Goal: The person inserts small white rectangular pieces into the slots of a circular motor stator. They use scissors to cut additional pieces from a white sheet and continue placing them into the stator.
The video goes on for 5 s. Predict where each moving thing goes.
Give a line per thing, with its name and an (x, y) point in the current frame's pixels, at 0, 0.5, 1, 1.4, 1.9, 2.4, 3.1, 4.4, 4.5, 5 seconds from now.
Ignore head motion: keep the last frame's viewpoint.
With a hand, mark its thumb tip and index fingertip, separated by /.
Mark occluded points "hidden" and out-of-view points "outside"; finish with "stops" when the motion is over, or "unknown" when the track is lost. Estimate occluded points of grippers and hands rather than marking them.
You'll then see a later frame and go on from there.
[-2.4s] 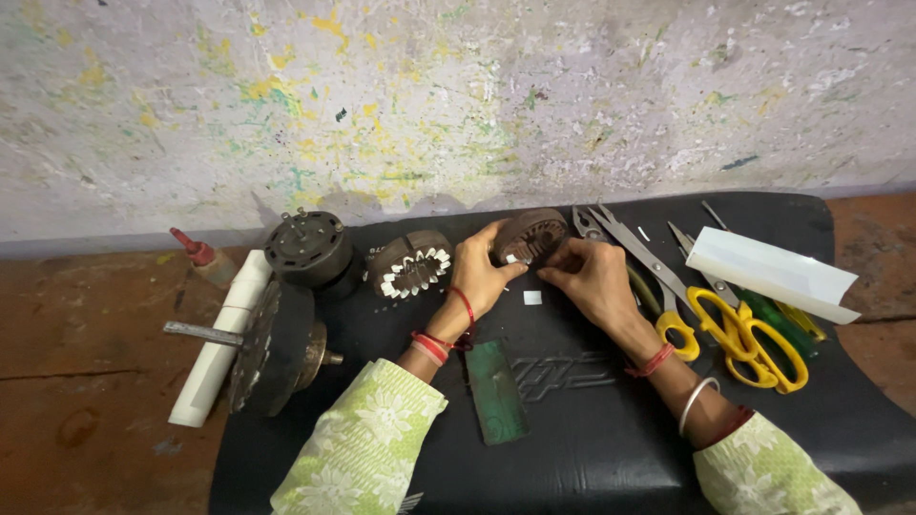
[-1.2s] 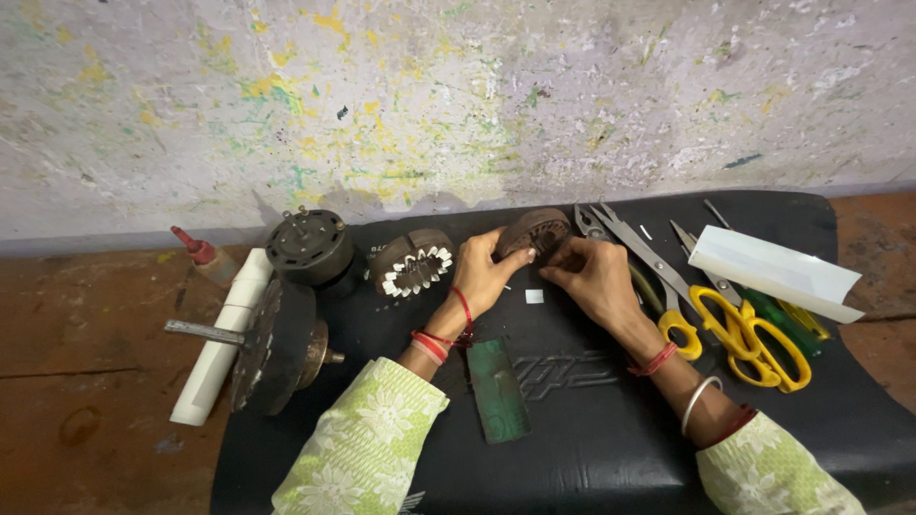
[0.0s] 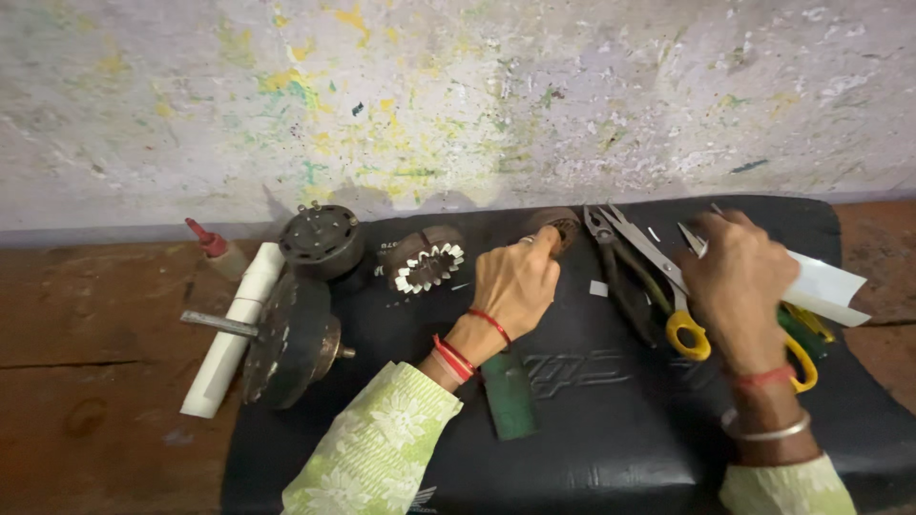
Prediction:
brown slotted motor stator: (557, 227) (535, 248) stops
white insulation sheet: (809, 283) (650, 202) (554, 229) (538, 224) (539, 223) (542, 220) (561, 225) (492, 175) (506, 178) (525, 178)
large yellow-handled scissors: (676, 280) (676, 280) (676, 280) (676, 280) (676, 280) (676, 280) (679, 288) (590, 322) (594, 327) (573, 316)
left hand: (551, 256)/(552, 244) (568, 259)/(566, 284) (558, 267)/(558, 249) (544, 256)/(540, 242) (542, 254)/(538, 239) (538, 252)/(534, 234) (556, 266)/(547, 244) (522, 220)/(510, 206) (532, 223)/(520, 207) (534, 226)/(521, 197)
right hand: (681, 253)/(690, 227) (663, 254)/(671, 249) (615, 288)/(618, 285) (659, 262)/(656, 251) (649, 277)/(660, 262) (699, 301)/(713, 295) (681, 332)/(713, 306) (588, 409)/(595, 354) (600, 404)/(584, 358) (614, 397)/(559, 371)

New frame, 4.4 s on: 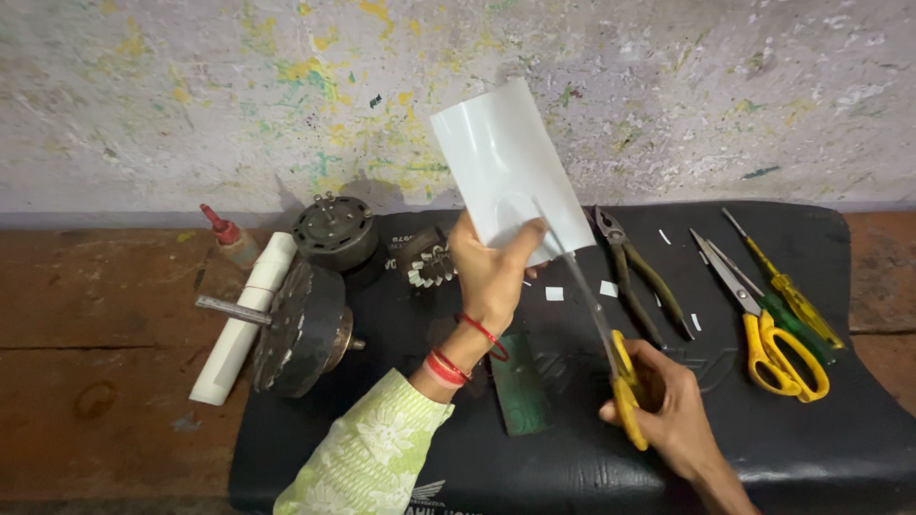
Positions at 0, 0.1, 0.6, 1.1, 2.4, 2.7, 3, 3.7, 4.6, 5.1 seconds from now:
white insulation sheet: (510, 175) (524, 179) (543, 179) (544, 170) (541, 164) (532, 164) (537, 164) stops
large yellow-handled scissors: (601, 326) (607, 330) (590, 321) (593, 316) (583, 306) (585, 305) (582, 304) (580, 307) (575, 309) (572, 311)
left hand: (539, 221)/(526, 207) (549, 225)/(537, 208) (551, 228)/(538, 198) (553, 215)/(542, 186) (548, 211)/(541, 185) (544, 210)/(538, 185) (549, 211)/(541, 186) stops
right hand: (598, 413)/(605, 358) (612, 409)/(595, 362) (629, 404)/(570, 375) (631, 385)/(565, 360) (618, 397)/(564, 359) (620, 396)/(565, 358) (616, 398)/(565, 359) (617, 399)/(567, 369) (627, 399)/(563, 375) (624, 397)/(560, 371)

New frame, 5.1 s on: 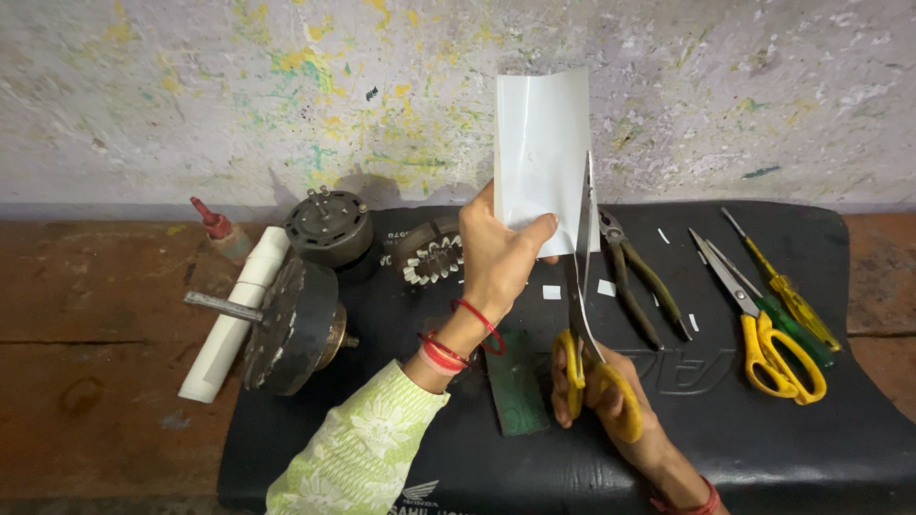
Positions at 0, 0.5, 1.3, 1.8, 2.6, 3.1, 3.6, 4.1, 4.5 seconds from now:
white insulation sheet: (545, 163) (508, 99) (505, 95) (503, 100) (488, 99) (478, 92) (486, 86) stops
large yellow-handled scissors: (580, 306) (554, 241) (551, 226) (547, 232) (558, 229) (566, 215) (568, 215) (562, 224) (554, 233)
left hand: (553, 214)/(547, 186) (514, 156)/(507, 128) (515, 151)/(506, 120) (512, 153)/(502, 126) (509, 148)/(503, 132) (509, 141)/(504, 128) (525, 153)/(509, 135) (524, 155)/(510, 129) (519, 157)/(501, 131)
right hand: (625, 397)/(559, 371) (606, 324)/(551, 309) (615, 303)/(530, 277) (589, 295)/(539, 290) (563, 285)/(552, 273) (559, 291)/(581, 255) (559, 300)/(589, 258) (635, 299)/(555, 268) (617, 302)/(548, 296)

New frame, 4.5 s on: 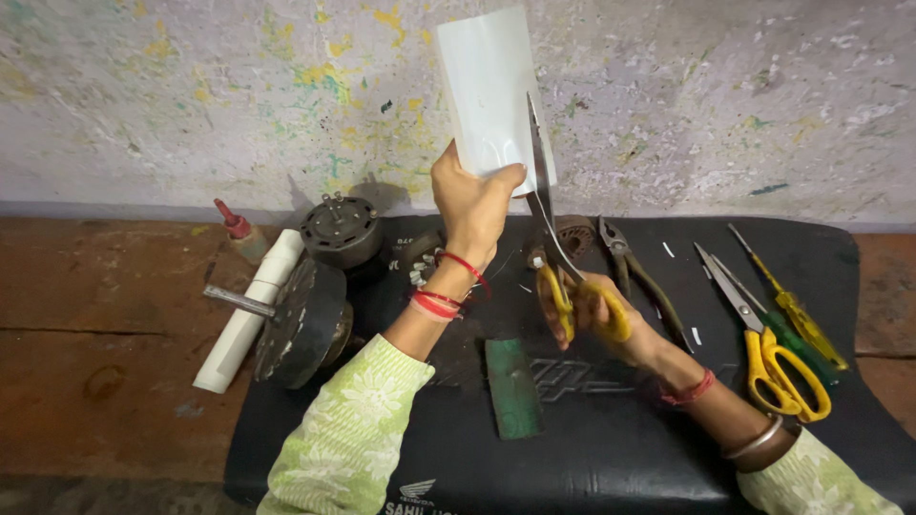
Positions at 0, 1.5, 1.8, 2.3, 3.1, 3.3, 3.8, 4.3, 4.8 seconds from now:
white insulation sheet: (494, 102) (483, 101) (490, 100) (485, 103) (492, 104) (492, 103) (491, 102) (477, 104) (491, 139)
large yellow-handled scissors: (551, 237) (544, 246) (545, 247) (545, 248) stops
left hand: (518, 166)/(503, 143) (508, 163)/(494, 140) (508, 164)/(497, 141) (510, 165)/(497, 142) (513, 168)/(501, 145) (514, 167)/(501, 143) (513, 168)/(502, 140) (475, 152)/(472, 122) (514, 164)/(497, 140)
right hand: (607, 301)/(546, 299) (586, 317)/(550, 309) (589, 322)/(546, 307) (589, 321)/(545, 307) (572, 327)/(553, 320) (567, 327)/(552, 320) (550, 328)/(548, 321) (550, 327)/(547, 316) (567, 328)/(543, 321)

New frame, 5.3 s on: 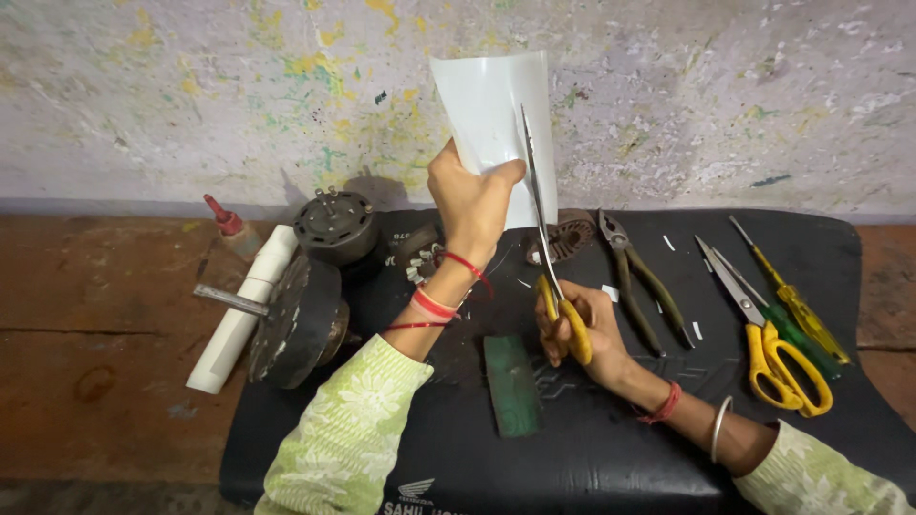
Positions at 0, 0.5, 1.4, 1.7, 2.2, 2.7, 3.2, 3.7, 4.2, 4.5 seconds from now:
white insulation sheet: (498, 139) (498, 138) (513, 143) (484, 125) (502, 131) (502, 134) (518, 143) (441, 103) (436, 101) (482, 128)
large yellow-handled scissors: (547, 253) (546, 253) (550, 247) (538, 251) (550, 249) (550, 251) (555, 246) (535, 246) (616, 341) (609, 345)
left hand: (517, 162)/(500, 145) (518, 161)/(503, 146) (529, 167)/(518, 148) (507, 150)/(492, 127) (523, 160)/(508, 135) (523, 160)/(508, 140) (531, 169)/(522, 150) (476, 130)/(453, 110) (476, 125)/(445, 96) (507, 150)/(482, 123)
right hand: (560, 325)/(543, 314) (553, 324)/(544, 317) (570, 325)/(541, 310) (577, 338)/(531, 317) (583, 333)/(543, 315) (564, 334)/(548, 318) (587, 336)/(541, 310) (550, 324)/(539, 302) (645, 412)/(655, 347) (659, 403)/(643, 337)

